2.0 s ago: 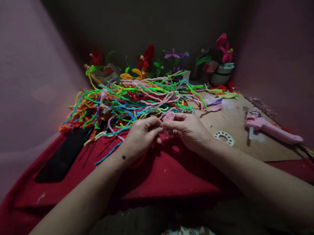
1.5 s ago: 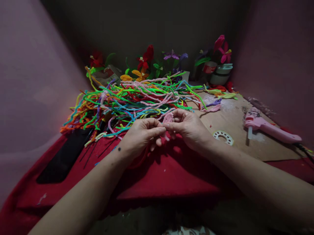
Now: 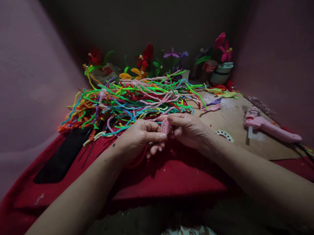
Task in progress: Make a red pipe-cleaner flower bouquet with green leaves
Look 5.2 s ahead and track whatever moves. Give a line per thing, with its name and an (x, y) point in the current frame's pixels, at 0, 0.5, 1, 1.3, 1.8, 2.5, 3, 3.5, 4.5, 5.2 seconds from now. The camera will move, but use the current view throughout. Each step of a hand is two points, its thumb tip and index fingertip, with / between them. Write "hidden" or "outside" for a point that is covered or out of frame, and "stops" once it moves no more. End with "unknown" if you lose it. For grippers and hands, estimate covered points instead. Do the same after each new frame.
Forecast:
pink pipe-cleaner petal: (165, 127) (166, 126) (164, 125) (164, 126) (164, 115) (168, 120) (168, 117) stops
left hand: (169, 137)/(165, 144) (170, 130)/(168, 141) (168, 129)/(165, 139) (167, 131)/(164, 140) (164, 123)/(165, 129) (163, 128)/(164, 131) (166, 126)/(163, 133) (165, 127)/(165, 128) (164, 133)/(164, 137) (163, 129)/(167, 129)
right hand: (166, 117)/(161, 119) (168, 116)/(165, 121) (165, 121)/(166, 126) (165, 121)/(167, 129) (164, 121)/(167, 126) (168, 126)/(166, 127) (166, 122)/(167, 126) (163, 122)/(169, 128) (165, 124)/(170, 131) (166, 123)/(171, 128)

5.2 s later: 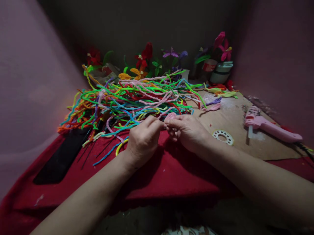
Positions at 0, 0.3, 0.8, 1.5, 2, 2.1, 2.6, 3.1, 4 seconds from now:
left hand: (163, 129)/(166, 129) (161, 121)/(163, 126) (161, 129)/(160, 134) (160, 120)/(166, 135) (168, 130)/(166, 140) (168, 130)/(166, 142) (169, 128)/(170, 136) (168, 128)/(171, 136) (168, 129)/(166, 137)
right hand: (165, 123)/(170, 129) (164, 120)/(171, 128) (163, 124)/(172, 130) (161, 123)/(165, 129) (163, 122)/(167, 128) (163, 121)/(164, 125) (166, 116)/(167, 126) (169, 112)/(164, 123) (162, 120)/(165, 126)

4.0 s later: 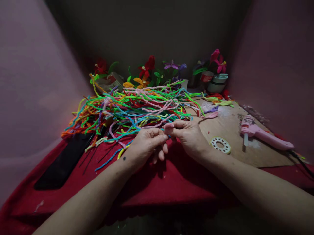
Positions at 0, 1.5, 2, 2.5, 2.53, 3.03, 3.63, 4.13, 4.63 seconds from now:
pink pipe-cleaner petal: (169, 131) (214, 119) stops
long pink pipe cleaner: hidden hidden hidden hidden hidden (146, 90) (133, 72) (166, 123) (155, 126)
left hand: (169, 136)/(167, 144) (254, 141)/(259, 152) unknown
right hand: (164, 127)/(166, 133) (153, 177)/(162, 179) (154, 170)/(169, 170) (151, 167)/(160, 180) (152, 167)/(162, 179) (154, 168)/(167, 168) (152, 157)/(163, 164) (175, 111)/(171, 113) (170, 117)/(166, 120)

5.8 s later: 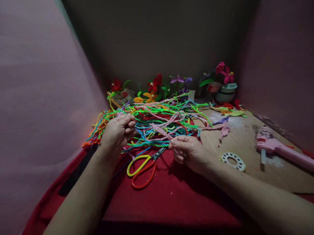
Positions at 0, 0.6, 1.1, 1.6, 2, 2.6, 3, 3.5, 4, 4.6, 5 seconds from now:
long pink pipe cleaner: (162, 132) (160, 133) (161, 136) (155, 142) (156, 143) (158, 134) (158, 137) (168, 141) (165, 138) (179, 138) (182, 137)
left hand: (137, 118)/(135, 122) (170, 137)/(168, 140) (163, 132)/(164, 135) (159, 128)/(156, 127) (149, 124)/(150, 126) (148, 129)/(148, 125) (146, 126)/(145, 127) (152, 131)/(150, 131) (160, 140)/(159, 139) (143, 167)/(143, 169) (137, 179)/(143, 171)
right hand: (171, 142)/(173, 149) (168, 145)/(174, 157) (163, 148)/(170, 161) (160, 157)/(170, 168) (162, 156)/(169, 166) (167, 150)/(168, 157) (166, 150)/(169, 159) (178, 135)/(171, 134) (172, 141)/(166, 141) (171, 144)/(172, 143) (173, 145)/(174, 142)

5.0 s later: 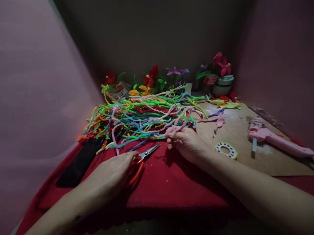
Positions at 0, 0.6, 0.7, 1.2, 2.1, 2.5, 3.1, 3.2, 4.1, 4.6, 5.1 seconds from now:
long pink pipe cleaner: (178, 128) (176, 130) (175, 130) (175, 130) (175, 131) (175, 131) (176, 131) (176, 131) (161, 129) (157, 124) (152, 122)
red and yellow scissors: (141, 159) (142, 154) (142, 153) (146, 154) (147, 155) (147, 156) (142, 148) (143, 147) (136, 143) (130, 139) (130, 139)
left hand: (133, 169)/(140, 162) (130, 160)/(140, 149) (132, 159)/(141, 149) (139, 161)/(144, 151) (140, 163)/(151, 150) (140, 162)/(150, 149) (137, 151)/(143, 146) (139, 148)/(143, 142) (151, 123)/(152, 126) (168, 132)/(170, 130) (164, 129)/(165, 133)
right hand: (168, 136)/(169, 133) (168, 135)/(170, 134) (167, 136)/(170, 134) (168, 139)/(170, 133) (168, 140)/(170, 131) (168, 142)/(168, 132) (172, 138)/(172, 130) (171, 137)/(171, 131) (171, 128)/(169, 128) (166, 135)/(164, 137) (165, 137)/(161, 141)

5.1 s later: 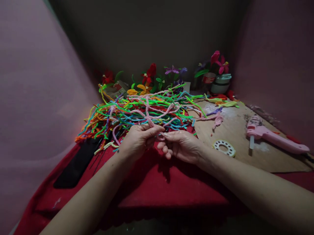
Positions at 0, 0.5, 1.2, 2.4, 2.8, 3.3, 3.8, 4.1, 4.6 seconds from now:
long pink pipe cleaner: (150, 121) (153, 119) (154, 116) (156, 125) (152, 131) (153, 137) (153, 131) (158, 123) (159, 126)
left hand: (162, 128)/(163, 132) (166, 126)/(165, 132) (165, 126)/(163, 132) (159, 125)/(161, 126) (154, 120)/(152, 125) (152, 123)/(146, 130) (134, 110)/(133, 115) (162, 131)/(161, 132) (164, 132)/(163, 135)
right hand: (163, 136)/(159, 140) (164, 134)/(163, 132) (163, 134)/(164, 136) (159, 140)/(163, 144) (157, 147)/(162, 151) (158, 148)/(163, 153) (159, 145)/(164, 148) (162, 138)/(164, 142) (162, 139)/(160, 144)

